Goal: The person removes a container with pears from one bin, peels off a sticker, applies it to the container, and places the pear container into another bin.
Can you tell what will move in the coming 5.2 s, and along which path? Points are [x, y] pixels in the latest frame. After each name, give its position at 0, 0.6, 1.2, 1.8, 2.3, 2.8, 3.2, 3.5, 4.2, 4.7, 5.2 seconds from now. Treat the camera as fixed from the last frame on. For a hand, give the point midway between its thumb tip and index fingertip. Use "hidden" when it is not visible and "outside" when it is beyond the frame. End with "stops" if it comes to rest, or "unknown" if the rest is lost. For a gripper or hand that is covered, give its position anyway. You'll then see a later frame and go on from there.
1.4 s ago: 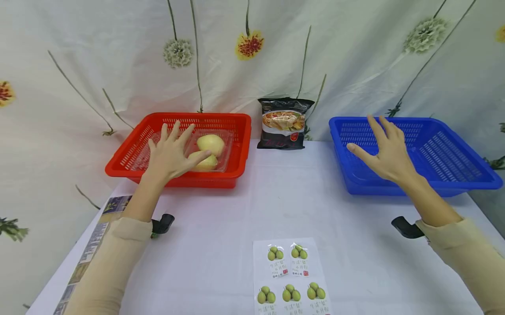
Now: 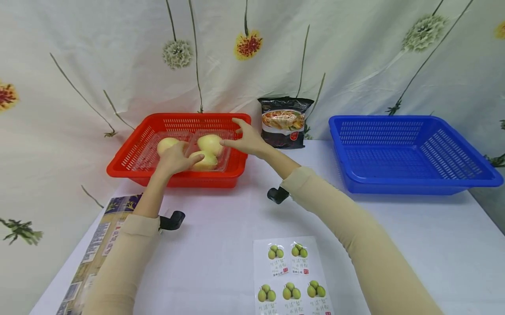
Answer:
clear plastic container with two pears: [208, 151] [208, 151] [207, 151] [209, 149] [211, 148] [211, 141] [210, 134] [211, 131] [230, 129] [251, 131] [269, 140]
left hand: [187, 150] [187, 147] [187, 146] [195, 147] [196, 146] [187, 138] [185, 130] [184, 126] [200, 126] [220, 131] [239, 143]
right hand: [218, 131] [207, 138] [206, 154] [209, 147] [210, 148] [213, 140] [215, 132] [218, 130] [238, 131] [259, 134] [281, 143]

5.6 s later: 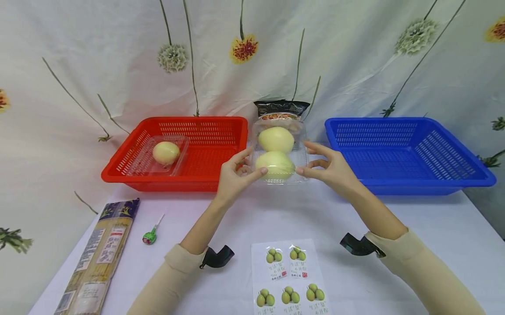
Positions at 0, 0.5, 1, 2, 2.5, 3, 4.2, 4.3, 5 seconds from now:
clear plastic container with two pears: [278, 153] [283, 172] [283, 185] [283, 190] [283, 191] [278, 189] [279, 189] [279, 188] [285, 200]
left hand: [249, 159] [257, 178] [258, 190] [270, 199] [268, 199] [245, 197] [249, 192] [249, 193] [251, 196]
right hand: [291, 156] [296, 177] [295, 190] [284, 164] [279, 160] [290, 166] [290, 172] [293, 174] [302, 192]

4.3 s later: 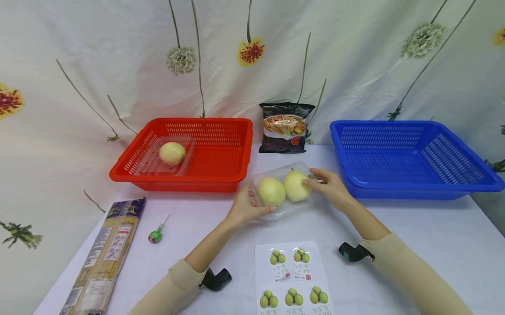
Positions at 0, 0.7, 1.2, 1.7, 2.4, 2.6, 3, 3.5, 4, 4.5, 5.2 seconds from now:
clear plastic container with two pears: [283, 190] [290, 201] stops
left hand: [253, 194] [255, 197] [255, 198] [254, 199] [252, 202] [247, 207] [270, 244] [277, 266] [274, 266] stops
right hand: [297, 176] [307, 194] [308, 196] [308, 198] [311, 198] [314, 201] [300, 232] [290, 254] stops

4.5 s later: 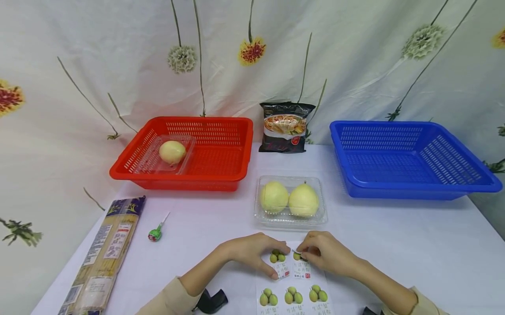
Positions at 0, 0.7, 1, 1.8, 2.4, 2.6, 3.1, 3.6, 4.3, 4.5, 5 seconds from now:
pear label sticker: [301, 263] [301, 264] [302, 265] [300, 265] [312, 265] [313, 245] [301, 201] [293, 191] [290, 191] stops
right hand: [290, 254] [290, 254] [292, 255] [296, 264] [303, 250] [304, 233] [296, 197] [293, 188] [282, 183] [281, 184] [279, 188]

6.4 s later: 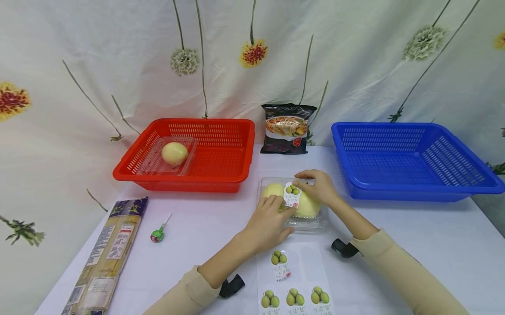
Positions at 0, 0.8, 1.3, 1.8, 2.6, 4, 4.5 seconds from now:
clear plastic container with two pears: [292, 204] [292, 204] [292, 204] [292, 203] [296, 201] [294, 191] [302, 169]
pear label sticker: [292, 195] [292, 194] [292, 194] [292, 193] [297, 191] [293, 182] [302, 157]
left hand: [285, 219] [268, 205] [272, 184] [276, 175] [275, 180] [270, 198] [277, 178]
right hand: [285, 180] [289, 198] [290, 219] [311, 217] [301, 218] [308, 197] [321, 173]

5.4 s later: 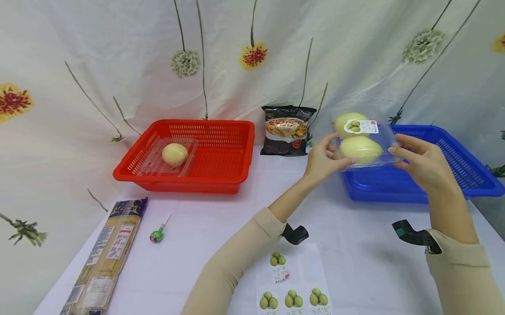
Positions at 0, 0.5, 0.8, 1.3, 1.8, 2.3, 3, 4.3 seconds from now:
clear plastic container with two pears: [363, 143] [378, 142] [378, 149] [377, 159] [377, 164] [376, 166] stops
pear label sticker: [361, 127] [378, 129] [378, 137] [375, 143] [373, 148] [373, 150] [374, 161] [374, 161]
left hand: [336, 146] [353, 145] [355, 152] [356, 155] [357, 154] [361, 153] [367, 159] [254, 175]
right hand: [381, 141] [395, 142] [396, 149] [391, 156] [389, 158] [384, 160] [384, 174] [292, 164]

